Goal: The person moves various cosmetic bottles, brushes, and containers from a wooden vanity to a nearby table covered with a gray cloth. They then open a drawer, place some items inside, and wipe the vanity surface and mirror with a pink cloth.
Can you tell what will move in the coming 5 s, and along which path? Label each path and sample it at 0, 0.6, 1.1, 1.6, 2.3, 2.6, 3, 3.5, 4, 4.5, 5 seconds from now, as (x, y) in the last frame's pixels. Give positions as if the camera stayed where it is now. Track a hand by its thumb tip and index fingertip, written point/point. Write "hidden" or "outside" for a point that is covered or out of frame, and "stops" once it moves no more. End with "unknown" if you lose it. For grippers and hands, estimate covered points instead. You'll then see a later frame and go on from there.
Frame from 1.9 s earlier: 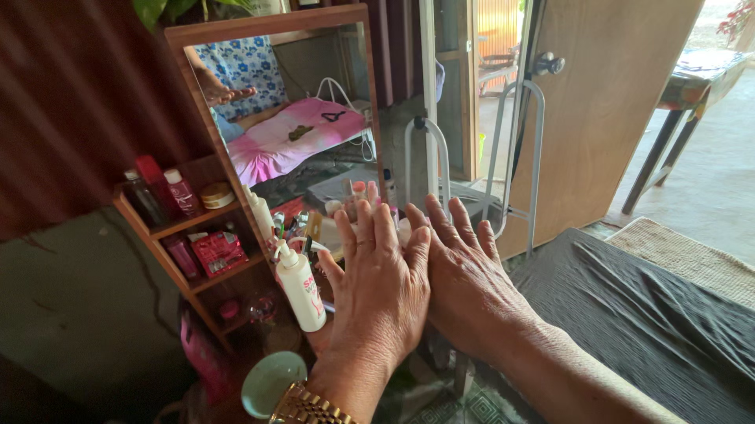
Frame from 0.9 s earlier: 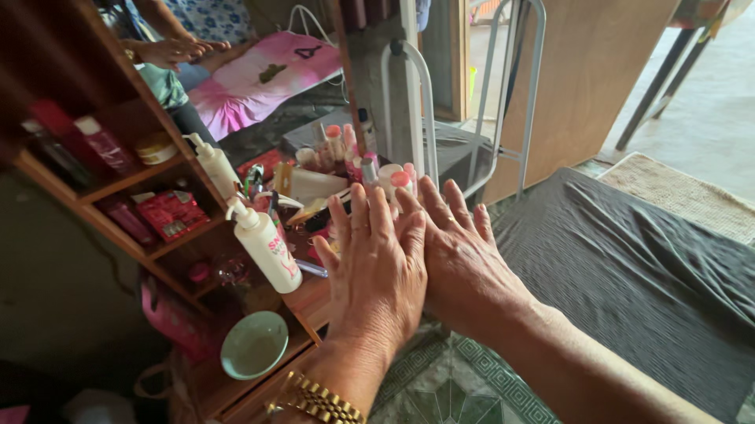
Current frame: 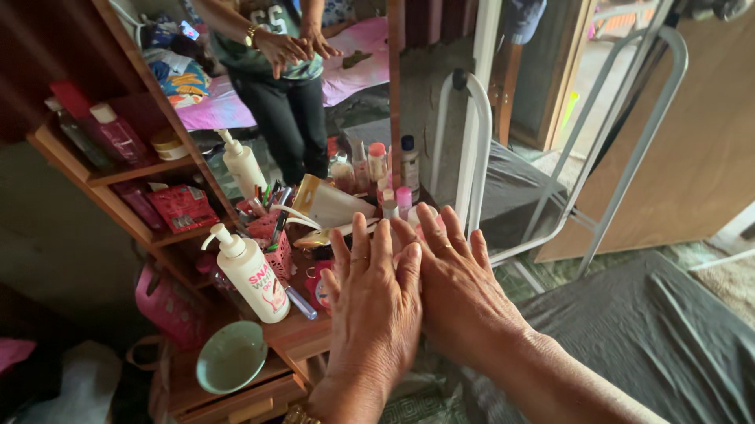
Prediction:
clear spray bottle with silver cap and red print: (390, 212) (390, 212) (390, 212) (399, 220) (410, 230) (413, 231) (413, 222) (452, 230) (597, 357) (641, 388) (636, 397)
white bottle with coral cap: (420, 234) (420, 234) (420, 234) (420, 234) (420, 234) (424, 235) (437, 229) (514, 266) (635, 371) (678, 414) (658, 418)
left hand: (413, 250)/(380, 217) (387, 236)/(365, 202) (407, 231)/(394, 193) (412, 240)/(414, 197) (414, 243)/(413, 220) (421, 240)/(413, 218) (424, 233)/(416, 210) (468, 244)/(454, 221) (609, 375)/(608, 351) (647, 405)/(655, 385) (638, 409)/(650, 392)
right hand: (395, 289)/(394, 214) (394, 250)/(389, 201) (420, 239)/(427, 193) (423, 249)/(420, 207) (432, 264)/(417, 236) (431, 262)/(421, 244) (438, 254)/(432, 232) (503, 288)/(502, 261) (625, 384)/(623, 364) (661, 423)/(673, 407) outside/(660, 414)

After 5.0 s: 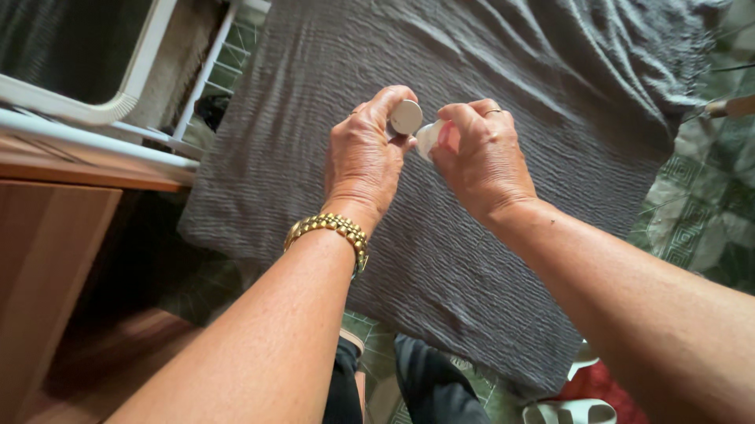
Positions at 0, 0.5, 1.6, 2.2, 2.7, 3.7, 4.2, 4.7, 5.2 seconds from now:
clear spray bottle with silver cap and red print: (402, 120) (410, 106) (391, 95) (377, 134) stops
white bottle with coral cap: (434, 139) (443, 141) (443, 123) (441, 133) (441, 140) stops
round cotton swab container: hidden hidden hidden hidden hidden outside (309, 207) (381, 185) (373, 180)
small jar with pink lid: outside outside outside outside outside outside (362, 227) (412, 203) (412, 200)
left hand: (412, 139)/(411, 98) (419, 126)/(410, 87) (409, 118)/(384, 78) (165, 199)/(42, 134) outside unknown
right hand: (436, 146)/(443, 115) (435, 159)/(447, 110) (430, 163)/(462, 106) (289, 143)/(258, 39) outside outside (337, 263)/(348, 206) (396, 224)/(410, 186) (393, 224)/(410, 183)

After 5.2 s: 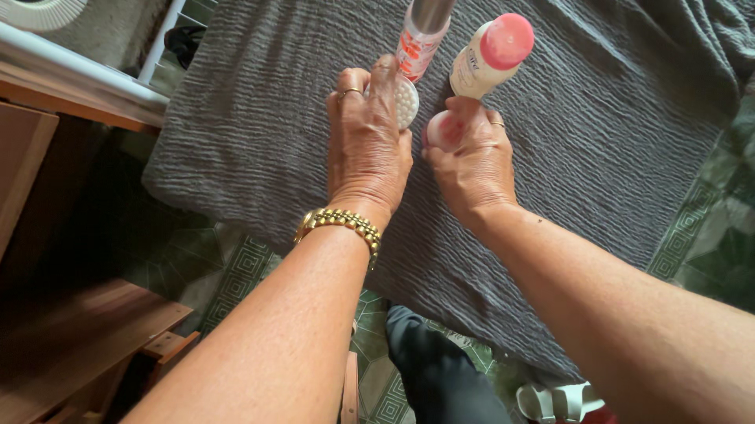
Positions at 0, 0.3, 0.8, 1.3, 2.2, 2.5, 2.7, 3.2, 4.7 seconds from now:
round cotton swab container: (402, 104) (403, 99) (399, 127) stops
round white cream jar: hidden hidden hidden hidden outside outside outside hidden (540, 146)
slim pale pink bottle: outside outside outside outside outside outside outside outside (585, 160)
left hand: (403, 137)/(392, 59) (401, 134)/(393, 59) (361, 183)/(300, 85) unknown
right hand: (429, 152)/(453, 101) (427, 154)/(449, 100) (409, 185)/(436, 119) unknown

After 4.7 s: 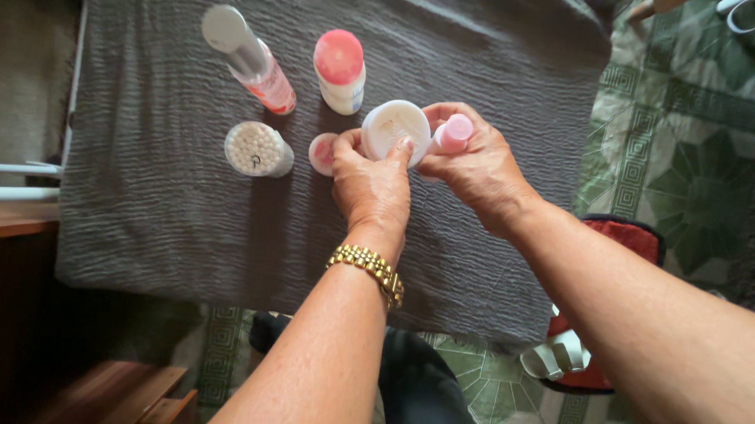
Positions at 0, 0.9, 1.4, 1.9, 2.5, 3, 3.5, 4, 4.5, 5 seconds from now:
round white cream jar: (395, 132) (364, 196) (331, 212) (292, 260) stops
slim pale pink bottle: (452, 134) (449, 144) (406, 191) stops
bright pink bottle: hidden hidden hidden hidden hidden hidden hidden hidden outside (141, 268)
left hand: (412, 140)/(367, 132) (364, 201)/(354, 198) (333, 224)/(301, 219) unknown
right hand: (417, 167)/(418, 120) (417, 162)/(441, 130) (425, 174)/(459, 98) unknown

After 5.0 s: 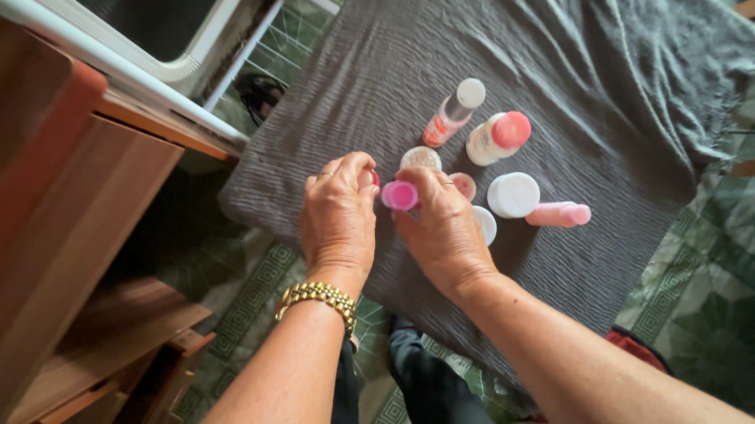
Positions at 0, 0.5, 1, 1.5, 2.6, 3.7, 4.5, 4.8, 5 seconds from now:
small red bottle with white cap: (374, 179) (382, 183) (382, 177) (364, 192) stops
bright pink bottle: (400, 196) (407, 201) (384, 209) stops
white lotion bottle with navy cap: hidden hidden hidden hidden hidden hidden (291, 110) (350, 136) (364, 147)
left hand: (372, 185)/(369, 168) (380, 191)/(384, 175) (381, 205)/(374, 162) outside unknown
right hand: (398, 213)/(402, 180) (412, 219)/(414, 182) (398, 229)/(401, 168) outside unknown

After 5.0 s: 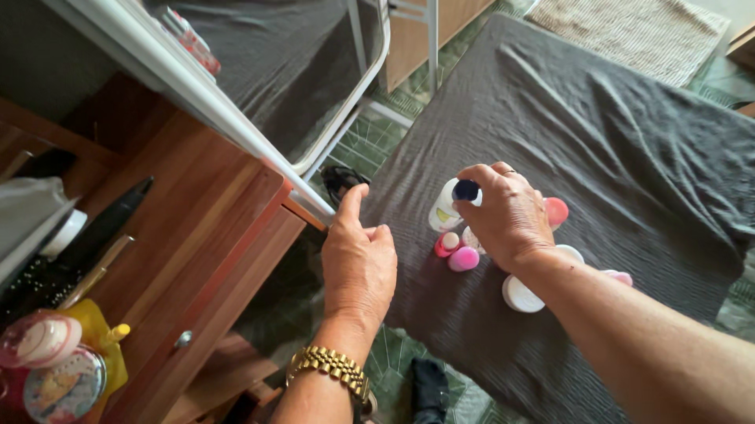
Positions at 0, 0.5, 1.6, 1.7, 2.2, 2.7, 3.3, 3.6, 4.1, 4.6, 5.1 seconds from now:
white and gold pouch: (33, 241) (33, 241) (33, 241) (33, 241) (33, 241) (33, 241) (33, 241) (33, 241) (33, 241) (44, 294) outside
left hand: (383, 225)/(362, 185) (394, 213)/(372, 176) (409, 213)/(393, 177) (413, 213)/(396, 176) (444, 216)/(426, 165) (448, 224)/(442, 173) (211, 291)/(199, 256) (60, 392)/(56, 361) outside outside outside
right hand: (457, 204)/(462, 180) (459, 217)/(464, 192) (468, 217)/(474, 189) (467, 222)/(474, 188) (467, 234)/(473, 184) (455, 235)/(469, 167) (263, 281)/(245, 230) (89, 380)/(47, 337) outside outside outside

